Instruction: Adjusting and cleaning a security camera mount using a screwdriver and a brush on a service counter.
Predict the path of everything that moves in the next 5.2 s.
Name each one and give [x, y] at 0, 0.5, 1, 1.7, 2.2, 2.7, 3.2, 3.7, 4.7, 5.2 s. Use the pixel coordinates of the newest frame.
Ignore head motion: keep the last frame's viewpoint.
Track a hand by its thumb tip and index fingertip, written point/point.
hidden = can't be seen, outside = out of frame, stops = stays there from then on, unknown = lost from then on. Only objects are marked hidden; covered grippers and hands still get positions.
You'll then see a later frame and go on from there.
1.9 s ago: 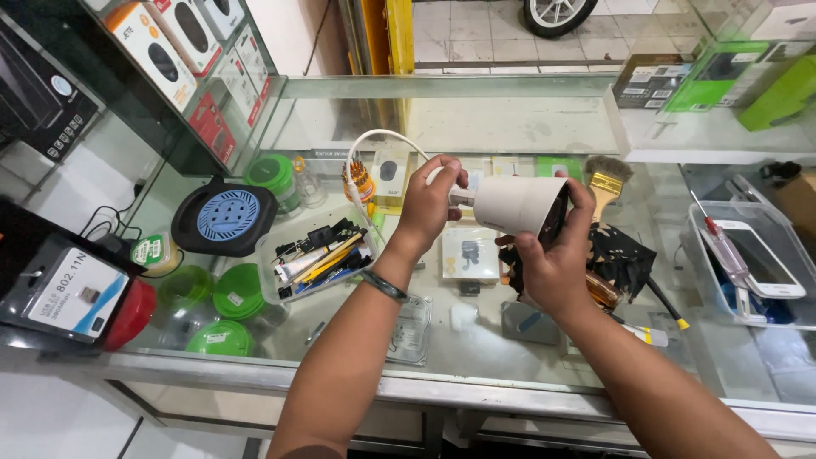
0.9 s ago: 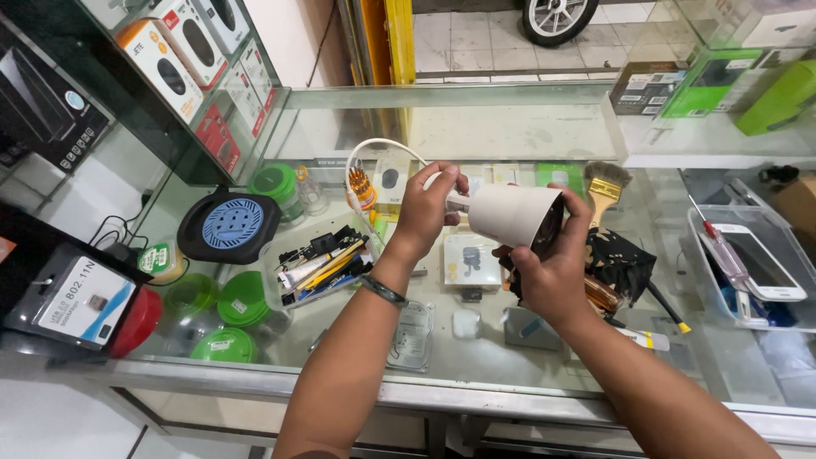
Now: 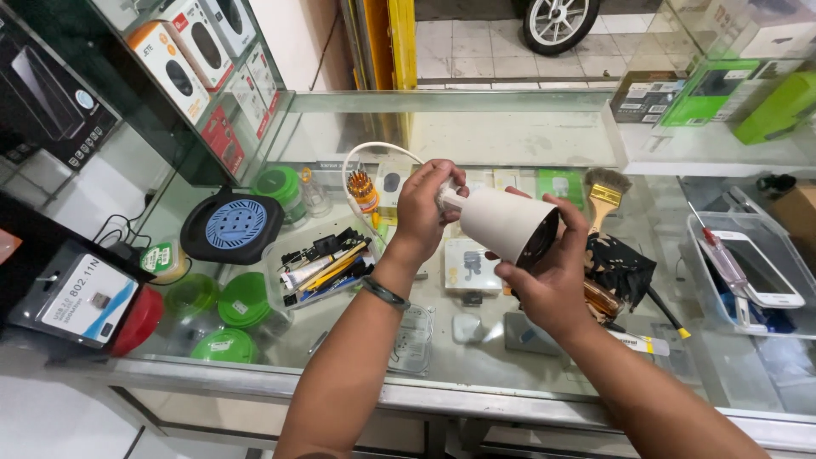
white security camera with cable: [497, 219] [514, 207] [538, 197] [537, 201] [541, 204] [553, 201] [554, 199] [555, 198] [560, 196] [574, 190]
black foam ring pad: hidden hidden [458, 183] [483, 191] [506, 193] [523, 187] [524, 186] [520, 190] [518, 185] [526, 171]
left hand: [448, 161]/[460, 178] [441, 158]/[454, 167] [451, 186]/[458, 145] [475, 194]/[484, 159] [512, 213]/[512, 166] [525, 227]/[518, 196] [529, 221]/[532, 198] [523, 225]/[518, 205] [511, 214]/[502, 201] [519, 200]/[509, 184]
right hand: [495, 271]/[552, 194] [519, 233]/[563, 181] [575, 203]/[562, 185] [592, 189]/[550, 202] [598, 192]/[538, 211] [603, 189]/[536, 207] [605, 190]/[538, 209] [612, 182]/[547, 202] [618, 183]/[555, 196] [641, 186]/[577, 190]

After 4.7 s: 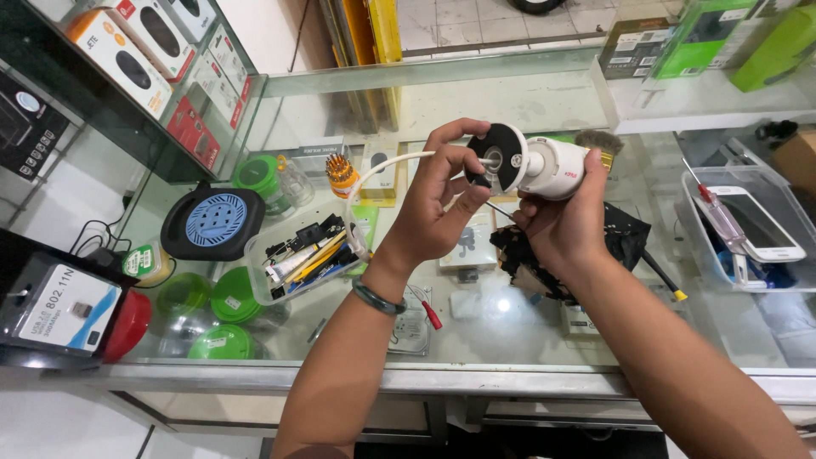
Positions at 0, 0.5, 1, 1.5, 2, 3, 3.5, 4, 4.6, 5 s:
white security camera with cable: [541, 166] [558, 158] [555, 157] [559, 157] [552, 158] [544, 160] [605, 129] [577, 145] [559, 156] [565, 151]
black foam ring pad: [496, 158] [505, 142] [503, 135] [497, 137] [496, 134] [486, 134] [507, 123] [486, 170] [457, 198] [477, 182]
left hand: [487, 191]/[478, 177] [496, 174]/[486, 158] [475, 156]/[477, 148] [465, 154]/[464, 150] [455, 150]/[453, 146] [446, 152]/[437, 131] [360, 147]/[383, 129] [455, 156]/[460, 160] [462, 170]/[462, 196] [480, 177]/[476, 170]
right hand: [603, 147]/[539, 166] [628, 148]/[561, 158] [623, 149]/[553, 162] [630, 145]/[558, 154] [625, 145]/[550, 158] [608, 146]/[547, 159] [671, 135]/[624, 113] [639, 143]/[589, 105] [606, 160]/[592, 101] [616, 135]/[581, 107]

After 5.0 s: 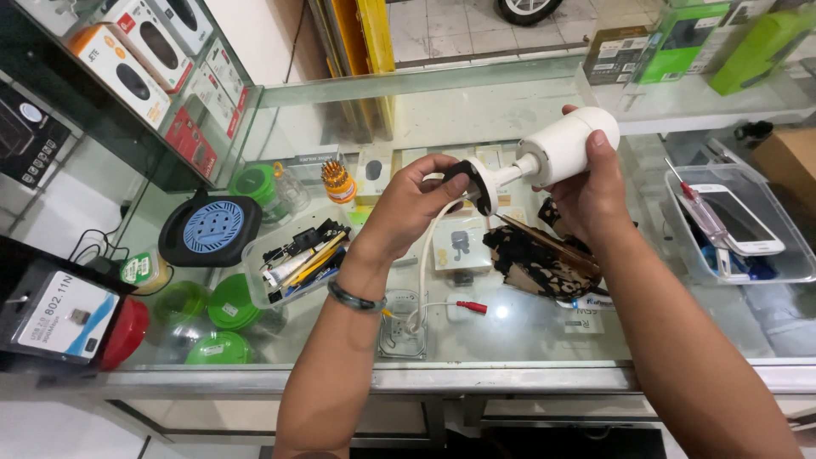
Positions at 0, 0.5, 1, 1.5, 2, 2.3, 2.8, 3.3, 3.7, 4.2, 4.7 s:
white security camera with cable: [552, 152] [552, 148] [548, 149] [535, 153] [538, 159] [535, 166] [526, 168] [549, 159] [564, 148] [597, 133] [581, 127]
black foam ring pad: [469, 182] [465, 170] [463, 167] [457, 163] [484, 185] [464, 206] [467, 194] [402, 151] [424, 184] [433, 147] [426, 208]
left hand: [471, 177]/[467, 171] [461, 165]/[465, 160] [453, 160]/[458, 157] [438, 158]/[442, 157] [453, 167]/[447, 160] [483, 214]/[464, 182] [480, 193]/[455, 174] [380, 138]/[376, 118] [410, 177]/[406, 135] [419, 149]/[420, 141] [395, 179]/[432, 150]
right hand: [599, 135]/[567, 110] [599, 129]/[566, 115] [599, 123]/[556, 120] [584, 124]/[538, 143] [588, 122]/[549, 149] [569, 125]/[551, 156] [565, 130]/[537, 162] [597, 124]/[544, 131] [619, 122]/[568, 134] [658, 118]/[599, 119] [638, 125]/[579, 121]

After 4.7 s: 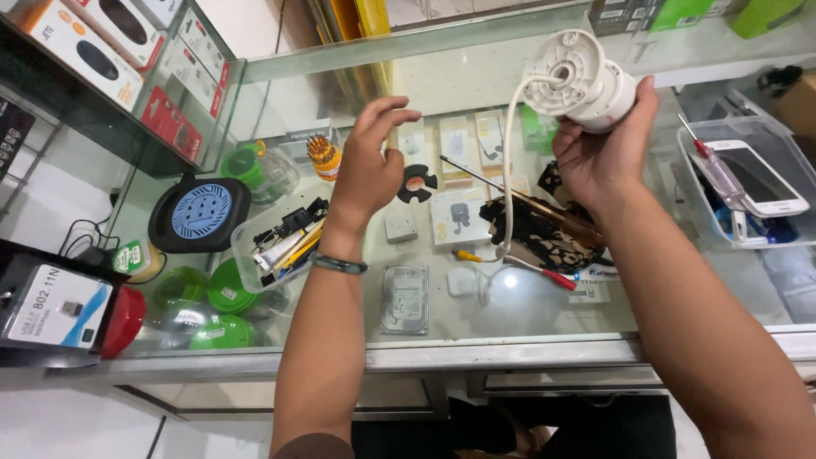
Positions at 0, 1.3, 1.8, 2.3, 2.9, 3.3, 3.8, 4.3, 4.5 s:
white security camera with cable: [583, 85] [448, 186] [449, 179] [453, 171] [451, 163] [448, 163] [439, 161] [442, 168] [447, 177]
wooden paintbrush with red tip: hidden [577, 105] [612, 52] [543, 179] [571, 148] [567, 165] [514, 216] [521, 194] [535, 201]
left hand: [382, 154]/[419, 120] [488, 166]/[477, 158] [459, 159]/[459, 150] [462, 158]/[448, 129] [453, 157]/[445, 132] [449, 152]/[444, 134] [447, 138]/[434, 135] [443, 150]/[439, 131] [453, 151]/[449, 145]
right hand: [647, 79]/[581, 78] [581, 134]/[595, 109] [619, 102]/[587, 67] [566, 211]/[539, 168] [588, 170]/[580, 130] [584, 184]/[575, 151] [530, 203]/[509, 206] [546, 221]/[530, 188] [561, 203]/[542, 195]

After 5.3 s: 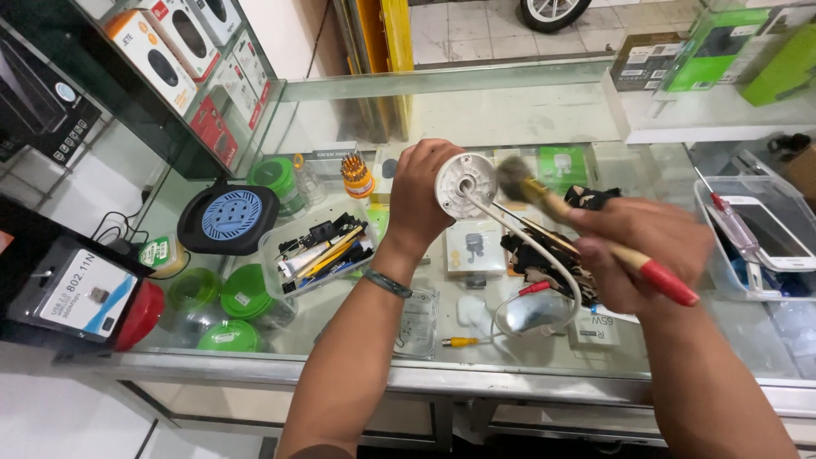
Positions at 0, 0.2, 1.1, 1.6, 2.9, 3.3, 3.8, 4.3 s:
white security camera with cable: [467, 186] [459, 187] [455, 194] [460, 200] [474, 213] [489, 227] [478, 230] [494, 226]
wooden paintbrush with red tip: [580, 223] [551, 222] [616, 168] stops
large amber-handled screwdriver: [543, 233] [543, 233] [543, 232] [567, 166] [770, 198] stops
black patterned cloth: [551, 256] [551, 256] [551, 256] [551, 256] [554, 220] [579, 191] [578, 185] [584, 191]
left hand: [468, 180]/[463, 157] [471, 179]/[463, 161] [475, 173]/[462, 178] [490, 176]/[476, 186] [499, 193]/[481, 198] [517, 211]/[499, 211] [511, 215]/[505, 200] [514, 214]/[499, 212]
right hand: [580, 243]/[570, 217] [561, 244]/[550, 224] [548, 245]/[549, 235] [572, 195]/[568, 181] [560, 204]/[558, 197] [524, 219]/[523, 211] [532, 216]/[524, 210] [556, 203]/[549, 192]

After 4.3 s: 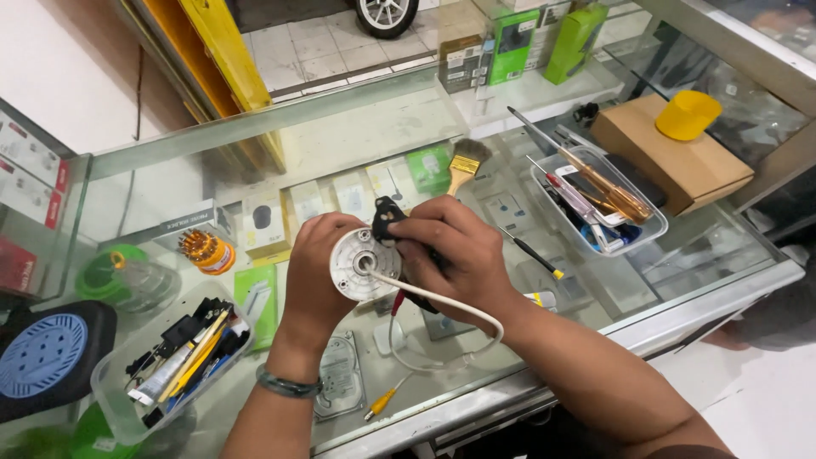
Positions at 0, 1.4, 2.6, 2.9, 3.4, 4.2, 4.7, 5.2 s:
white security camera with cable: [365, 264] [361, 246] [367, 258] [375, 262] [385, 276] [379, 266] [384, 274] [344, 218]
black patterned cloth: [402, 242] [384, 231] [378, 240] [395, 239] [385, 247] [388, 237] [389, 243] [490, 216]
left hand: [379, 246]/[365, 248] [369, 225]/[357, 229] [407, 311]/[352, 229] [413, 301]/[368, 223] [420, 308]/[383, 242] [415, 299]/[378, 245] [418, 306]/[382, 256] [384, 245]/[326, 187]
right hand: [403, 236]/[392, 229] [388, 245]/[371, 235] [400, 244]/[372, 238] [415, 239]/[391, 238] [400, 251]/[375, 260] [403, 247]/[380, 245] [403, 251]/[375, 253] [517, 189]/[515, 179]

